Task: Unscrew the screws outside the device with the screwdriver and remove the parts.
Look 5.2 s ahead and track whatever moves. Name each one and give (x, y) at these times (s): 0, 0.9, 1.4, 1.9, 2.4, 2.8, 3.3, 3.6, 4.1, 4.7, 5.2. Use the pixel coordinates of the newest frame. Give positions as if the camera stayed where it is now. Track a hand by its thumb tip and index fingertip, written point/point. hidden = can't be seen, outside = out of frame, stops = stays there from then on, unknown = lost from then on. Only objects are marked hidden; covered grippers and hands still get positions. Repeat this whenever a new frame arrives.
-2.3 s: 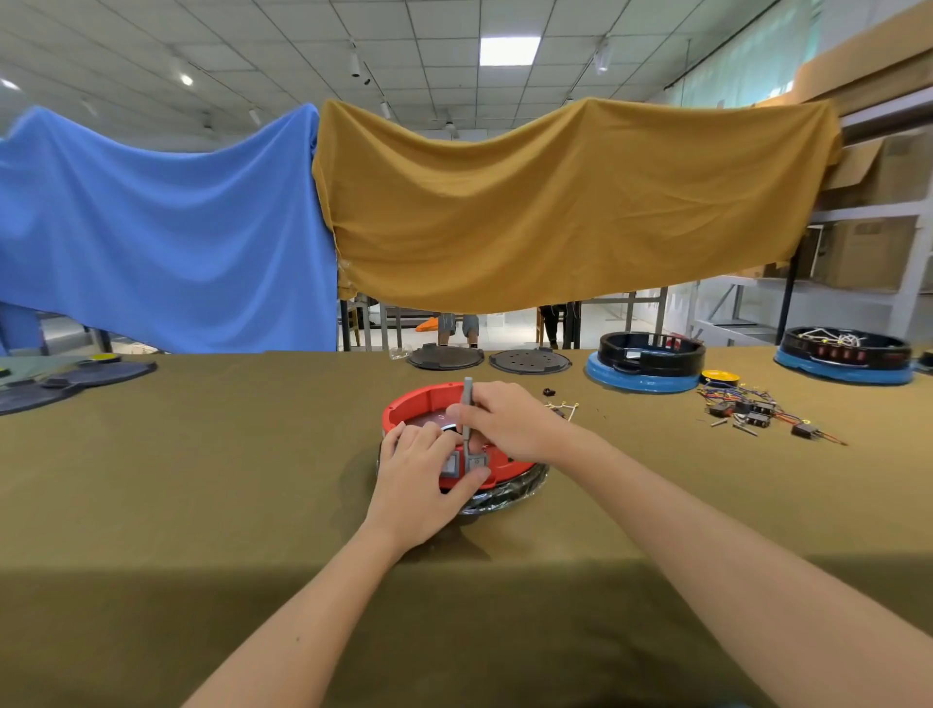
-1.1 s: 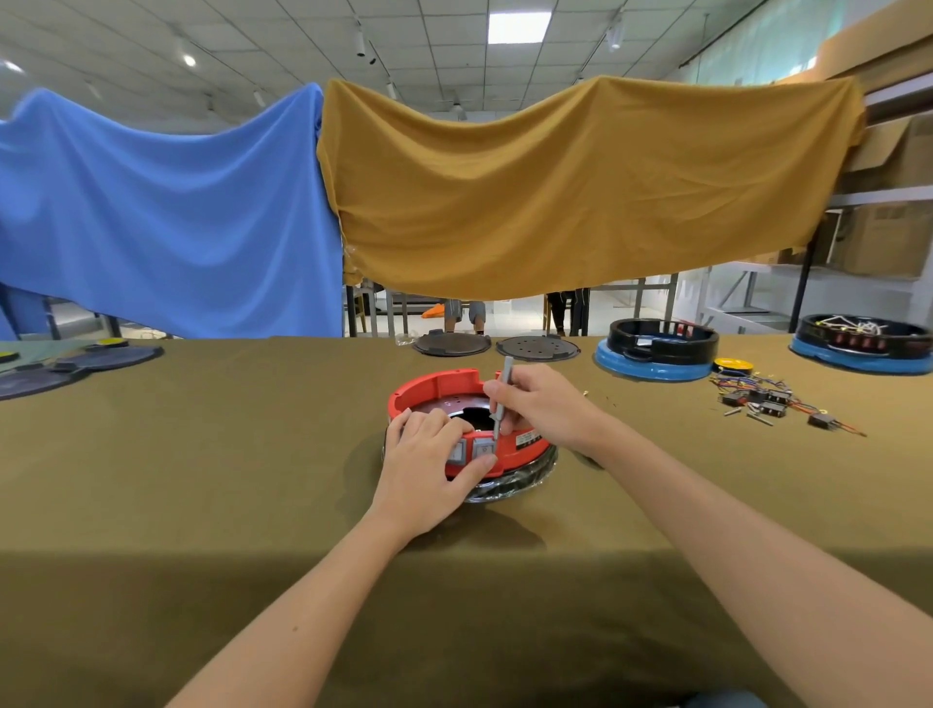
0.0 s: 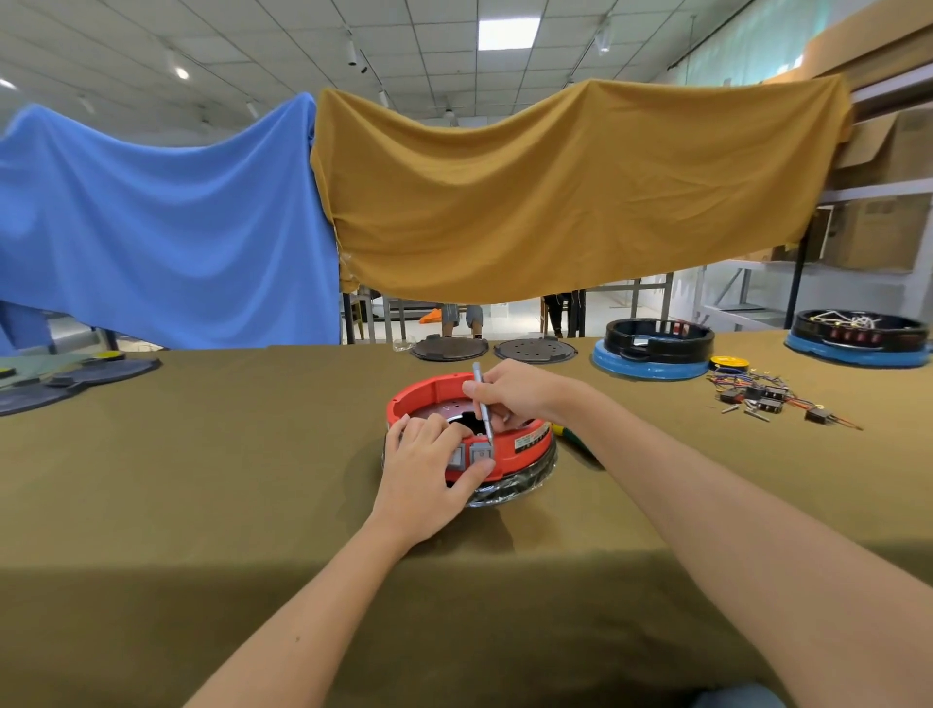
slim gray metal screwdriver: (483, 401) (504, 402) (498, 402) (502, 403) (492, 402) (478, 403) (463, 402) (472, 402) (461, 408) (464, 406) (474, 402)
right hand: (462, 382)/(480, 410) (492, 378)/(489, 414) (480, 377)/(483, 414) (491, 375)/(488, 409) (473, 377)/(481, 412) (463, 388)/(470, 414) (439, 385)/(458, 414) (452, 386)/(467, 412) (439, 391)/(459, 420) (442, 389)/(462, 418) (455, 383)/(471, 413)

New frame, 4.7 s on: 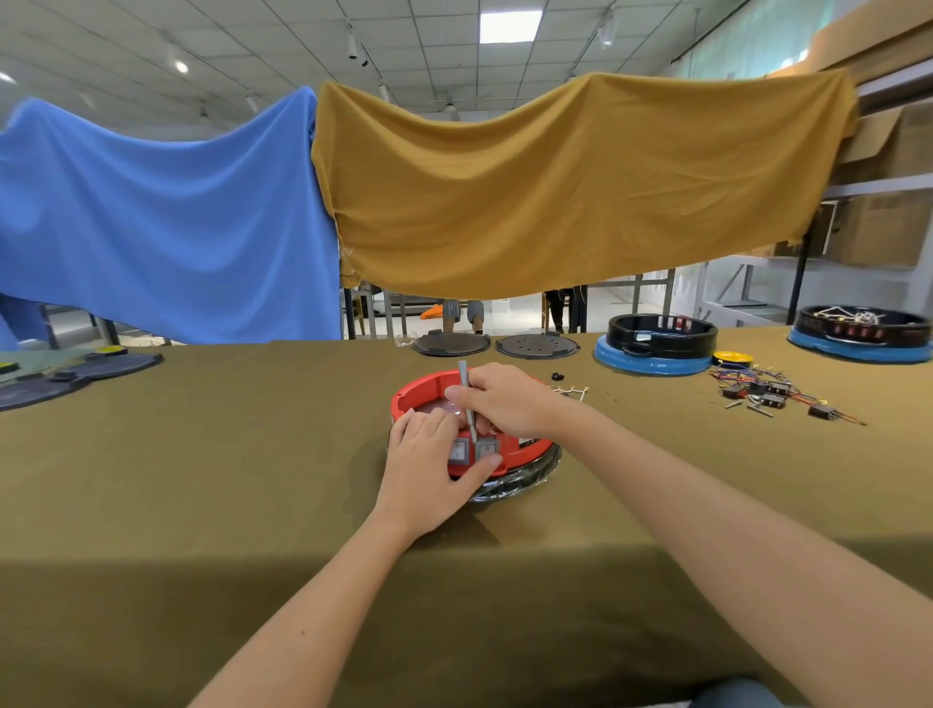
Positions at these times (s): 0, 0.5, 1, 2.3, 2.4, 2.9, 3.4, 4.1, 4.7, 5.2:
slim gray metal screwdriver: (468, 400) (478, 397) (464, 401) (498, 399) (497, 401) (506, 404) (505, 403) (500, 400) (475, 401) (463, 402)
right hand: (446, 384)/(466, 412) (459, 378)/(475, 407) (441, 382)/(464, 414) (479, 374)/(486, 408) (475, 375)/(485, 408) (493, 381)/(494, 416) (494, 378)/(495, 412) (484, 374)/(487, 410) (456, 388)/(470, 414) (438, 383)/(464, 415)

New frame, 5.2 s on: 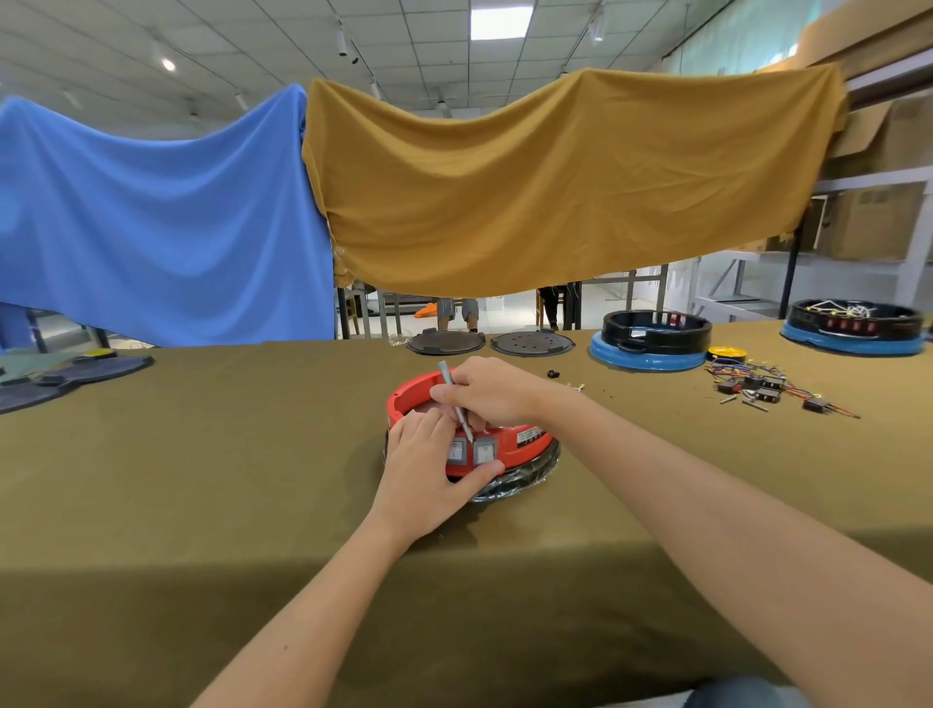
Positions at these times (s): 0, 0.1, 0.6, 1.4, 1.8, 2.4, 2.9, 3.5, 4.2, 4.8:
red round device housing: (471, 432) (471, 431) (471, 433) (472, 433) (475, 431) (476, 431) (475, 429) (438, 427) stops
slim gray metal screwdriver: (458, 401) (463, 396) (457, 404) (465, 408) (460, 406) (512, 391) (494, 403) (512, 419) (576, 395) (541, 381)
gray square switch: (484, 451) (483, 450) (485, 452) (484, 452) (488, 451) (486, 452) (484, 451) (478, 440) (541, 401) (539, 435)
left hand: (500, 454)/(471, 425) (498, 455)/(470, 428) (500, 456)/(474, 423) (501, 456)/(470, 427) (503, 457)/(477, 421) (499, 462)/(470, 434) (497, 461)/(476, 430) (481, 452)/(450, 440) (471, 449)/(462, 422) (465, 444)/(457, 425)
right hand: (433, 382)/(459, 414) (442, 381)/(463, 410) (431, 387)/(458, 415) (442, 395)/(466, 420) (436, 388)/(463, 424) (498, 371)/(499, 402) (477, 375)/(486, 413) (471, 443)/(497, 428) (536, 411)/(557, 397) (539, 390)/(546, 380)

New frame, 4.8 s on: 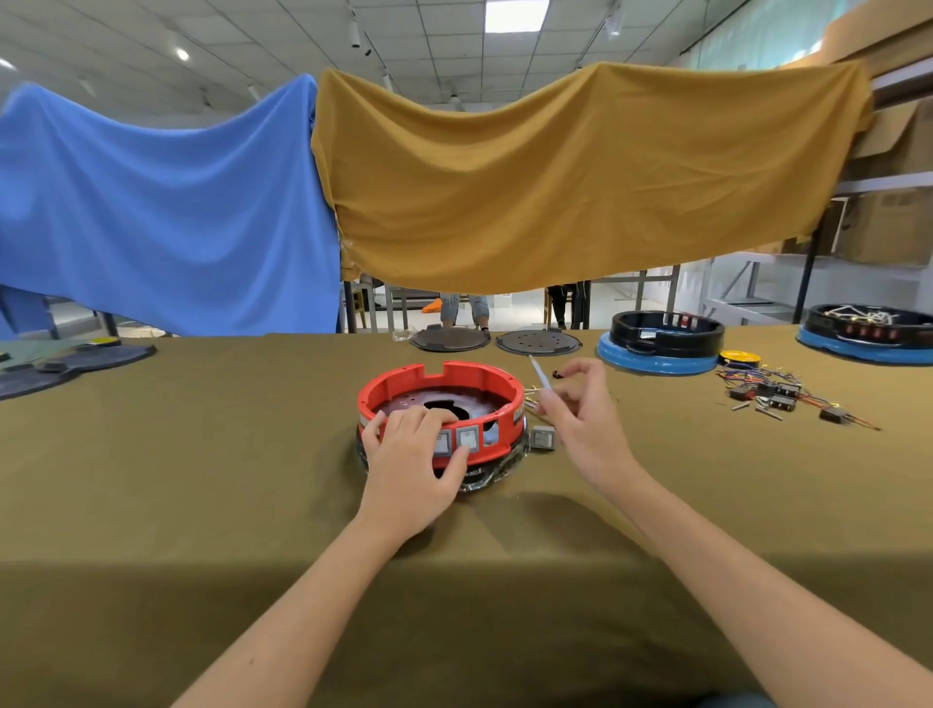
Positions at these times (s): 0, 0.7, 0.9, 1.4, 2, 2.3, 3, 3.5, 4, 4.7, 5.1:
slim gray metal screwdriver: (545, 382) (509, 394) (504, 390) (498, 381) (476, 377) (471, 380) (470, 379) (473, 385) (472, 387) (461, 389) (454, 393)
right hand: (542, 393)/(550, 382) (510, 378)/(495, 393) (501, 375)/(492, 392) (492, 366)/(486, 388) (460, 355)/(468, 382) (452, 361)/(465, 385) (457, 361)/(465, 386) (459, 362)/(468, 391) (455, 366)/(467, 393) (448, 370)/(453, 396) (436, 374)/(453, 403)

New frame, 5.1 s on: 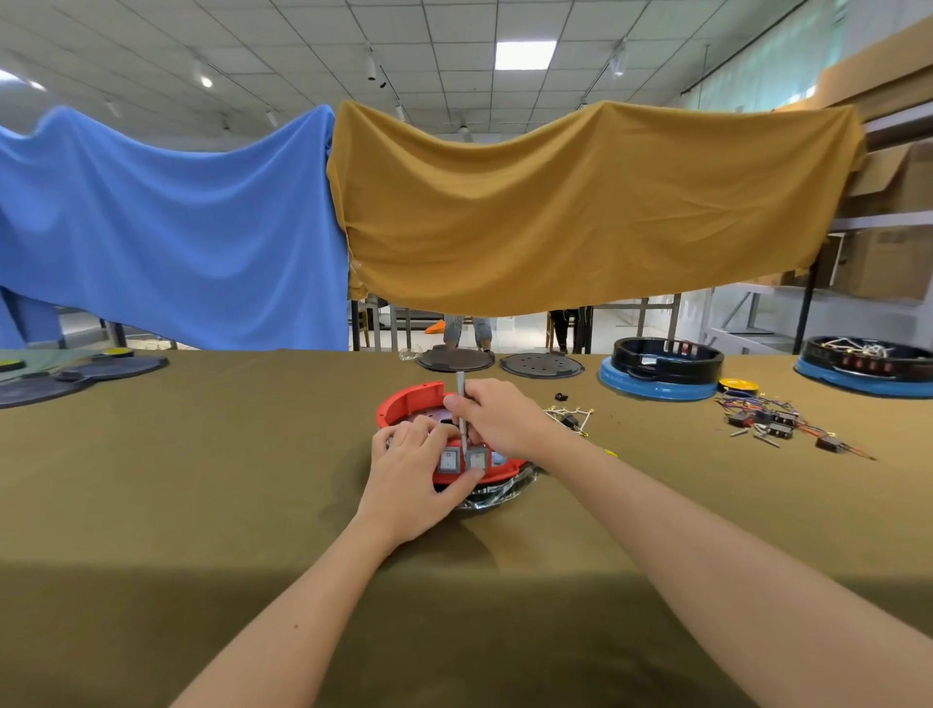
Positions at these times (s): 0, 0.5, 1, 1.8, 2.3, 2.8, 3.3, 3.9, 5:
slim gray metal screwdriver: (462, 410) (467, 414) (452, 408) (454, 410) (452, 413) (500, 399) (490, 406) (474, 415) (492, 404)
left hand: (477, 465)/(457, 439) (478, 465)/(456, 440) (479, 463)/(450, 447) (478, 464)/(448, 447) (478, 465)/(447, 445) (477, 467)/(453, 444) (475, 466)/(457, 447) (471, 462)/(456, 461) (472, 466)/(456, 460)
right hand: (445, 392)/(461, 420) (455, 400)/(460, 424) (435, 393)/(459, 416) (438, 395)/(459, 419) (445, 393)/(451, 414) (492, 380)/(490, 405) (478, 384)/(483, 411) (453, 392)/(472, 421) (484, 385)/(485, 414)

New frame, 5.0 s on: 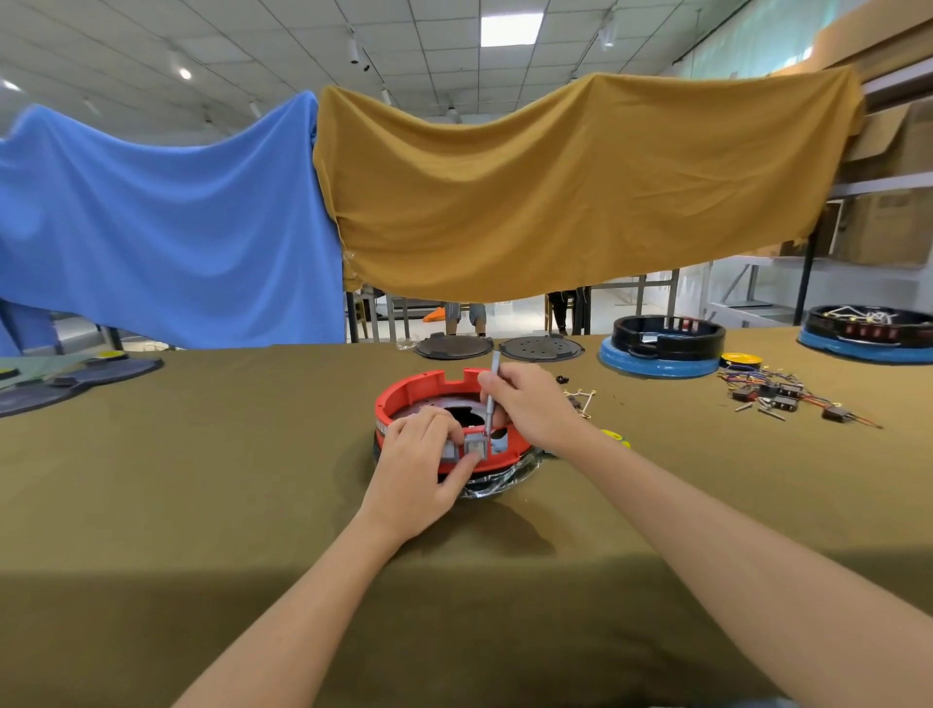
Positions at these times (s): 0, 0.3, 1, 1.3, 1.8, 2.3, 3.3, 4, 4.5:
slim gray metal screwdriver: (491, 390) (488, 400) (465, 396) (457, 398) (464, 394) (448, 403) (492, 388) (486, 393) (488, 396)
left hand: (473, 454)/(457, 449) (474, 453)/(457, 448) (481, 455)/(453, 426) (481, 457)/(449, 432) (481, 454)/(449, 431) (481, 455)/(449, 426) (474, 451)/(458, 446) stops
right hand: (482, 370)/(484, 400) (481, 373)/(482, 404) (453, 384)/(456, 405) (440, 382)/(459, 410) (450, 384)/(460, 409) (432, 391)/(456, 410) (479, 371)/(484, 396) stops

